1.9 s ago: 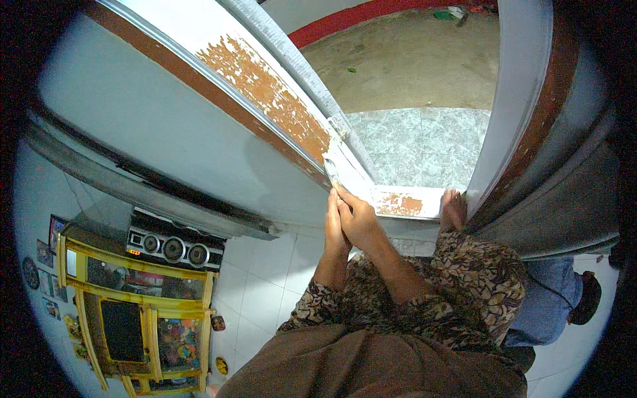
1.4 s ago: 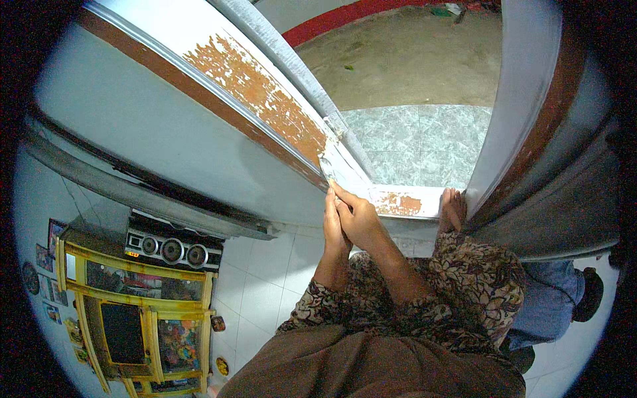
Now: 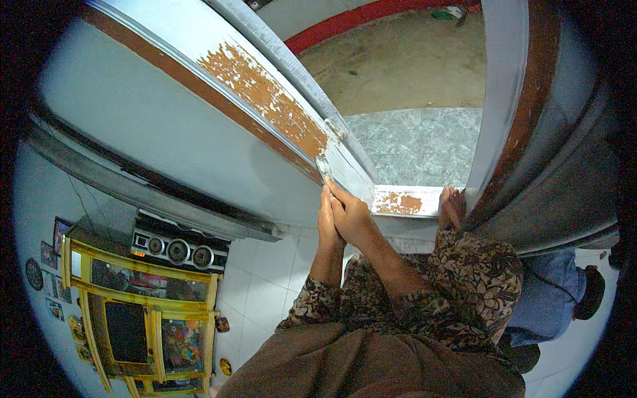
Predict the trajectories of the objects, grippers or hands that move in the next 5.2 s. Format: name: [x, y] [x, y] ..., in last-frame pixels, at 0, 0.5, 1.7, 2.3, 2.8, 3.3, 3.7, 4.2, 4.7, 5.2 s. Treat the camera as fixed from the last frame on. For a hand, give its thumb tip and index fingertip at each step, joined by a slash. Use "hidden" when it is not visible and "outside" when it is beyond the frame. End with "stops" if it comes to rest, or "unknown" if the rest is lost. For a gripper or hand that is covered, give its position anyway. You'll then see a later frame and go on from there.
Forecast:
metal paint scraper: [327, 179] [328, 180] [335, 178] [328, 179] [330, 176] [336, 162] [354, 180] [334, 154] [334, 165] [336, 158]
left hand: [318, 189]/[336, 185] [317, 189]/[336, 188] [330, 188]/[352, 190] [326, 189]/[348, 193] [326, 186]/[347, 189] [320, 180]/[328, 170] [333, 167]/[327, 140] [282, 114]/[276, 86] [263, 49]/[254, 59] [263, 55]/[256, 67]
right hand: [334, 199]/[330, 181] [334, 198]/[330, 180] [345, 199]/[337, 182] [338, 200]/[332, 183] [341, 200]/[334, 183] [339, 179]/[336, 161] [358, 163]/[363, 147] [332, 158]/[341, 139] [334, 176]/[334, 157] [343, 171]/[339, 154]

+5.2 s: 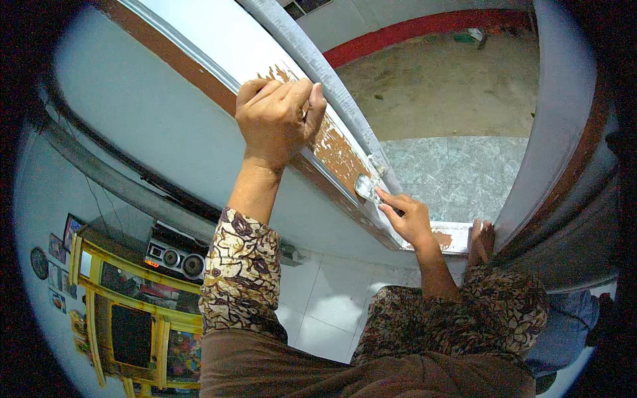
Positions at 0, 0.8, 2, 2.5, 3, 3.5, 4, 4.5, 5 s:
metal paint scraper: [376, 196] [358, 171] [330, 114] [317, 99] [313, 111] [339, 148] [329, 139] [339, 155] [329, 147]
left hand: [318, 85]/[308, 97] [307, 94]/[304, 101] [256, 91]/[237, 48] [252, 98]/[243, 57] [257, 104]/[238, 57] [250, 111]/[236, 58] [249, 108]/[235, 57] [248, 109]/[237, 55] [247, 112]/[224, 58]
right hand: [383, 209]/[380, 191] [368, 191]/[366, 172] [345, 138]/[338, 116] [334, 125]/[325, 100] [335, 138]/[319, 106] [353, 166]/[337, 136] [346, 168]/[332, 137] [351, 181]/[339, 149] [343, 175]/[331, 141]

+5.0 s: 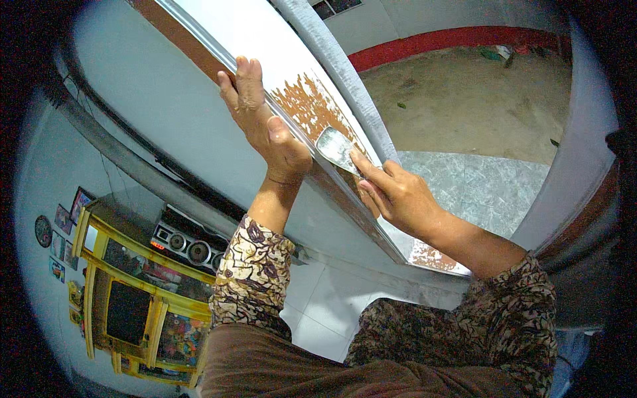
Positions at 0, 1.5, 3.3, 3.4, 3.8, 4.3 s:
metal paint scraper: [351, 160] [354, 126] [342, 131] [343, 130] [338, 134] [338, 126]
left hand: [276, 121]/[256, 61] [282, 118]/[256, 63] [285, 117]/[287, 70] [284, 118]/[287, 69] [285, 112]/[291, 68] [287, 111]/[289, 68]
right hand: [361, 189]/[354, 154] [366, 151]/[357, 122] [358, 167]/[347, 133] [357, 164]/[346, 129] [354, 167]/[341, 132] [352, 164]/[340, 127]

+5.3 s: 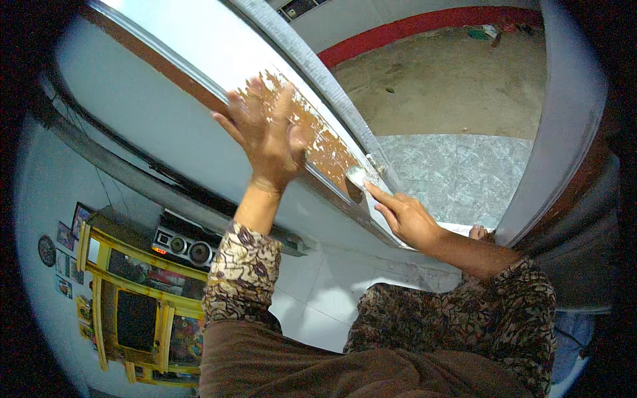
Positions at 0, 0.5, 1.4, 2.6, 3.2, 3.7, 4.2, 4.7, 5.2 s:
metal paint scraper: [367, 186] [373, 169] [372, 194] [349, 177] [336, 156] [349, 152] [371, 175] [388, 210] [389, 216]
left hand: [302, 126]/[291, 88] [356, 209]/[351, 188] [385, 250]/[381, 226] [397, 238]/[398, 217] [404, 241]/[397, 216] [402, 246]/[394, 227] [403, 252]/[396, 232] [403, 256]/[397, 240] [390, 236]/[395, 229]
right hand: [378, 210]/[368, 185] [384, 193]/[377, 167] [378, 211]/[365, 190] [359, 198]/[340, 172] [358, 188]/[338, 160] [367, 180]/[354, 155] [379, 197]/[370, 174] [394, 225]/[383, 206] [394, 232]/[386, 210]

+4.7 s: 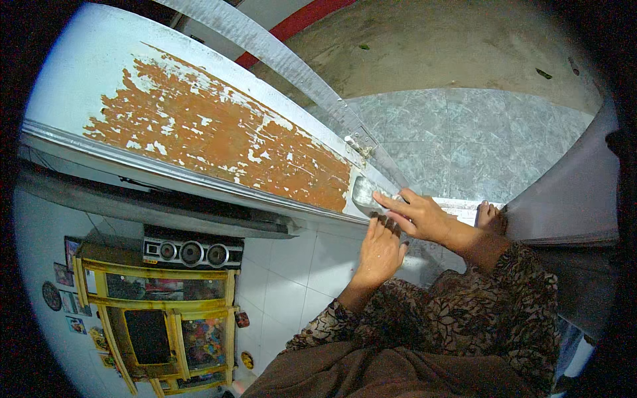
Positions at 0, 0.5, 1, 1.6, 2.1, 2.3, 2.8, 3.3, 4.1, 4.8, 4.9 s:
metal paint scraper: [381, 200] [383, 209] [378, 224] [396, 221] [391, 221] [393, 222] [386, 214] [361, 207] [373, 229] stops
left hand: [404, 247]/[394, 228] [386, 231]/[391, 218] [361, 217]/[394, 205] [373, 221]/[385, 211] [381, 222]/[395, 221] [385, 221]/[398, 219] [375, 213]/[393, 215] [355, 215]/[385, 202] [361, 225]/[382, 220] [362, 220]/[380, 221] [357, 218]/[376, 222]
right hand: [391, 217]/[374, 198] [392, 228]/[379, 202] [387, 240]/[374, 208] [398, 220]/[391, 197] [394, 224]/[387, 204] [393, 220]/[388, 196] [386, 235]/[382, 192] [373, 257]/[363, 204] [397, 299]/[402, 262] [374, 269]/[382, 217] [380, 270]/[397, 225]

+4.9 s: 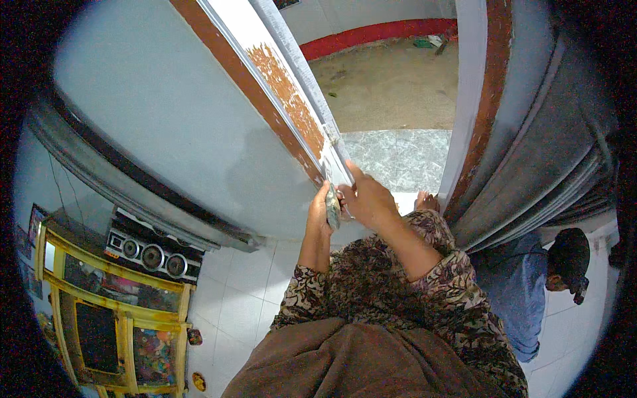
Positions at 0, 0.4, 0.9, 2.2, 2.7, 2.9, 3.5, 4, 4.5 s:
metal paint scraper: [331, 191] [326, 183] stops
left hand: [323, 180]/[336, 186] [317, 180]/[335, 188] [321, 176]/[336, 182] [322, 173]/[335, 177] [321, 174]/[335, 177] stops
right hand: [342, 184]/[351, 162] [324, 213]/[337, 189] [327, 195]/[337, 184] [326, 191]/[334, 182] [327, 195]/[334, 190] [327, 193]/[334, 190] [329, 189]/[333, 182] stops

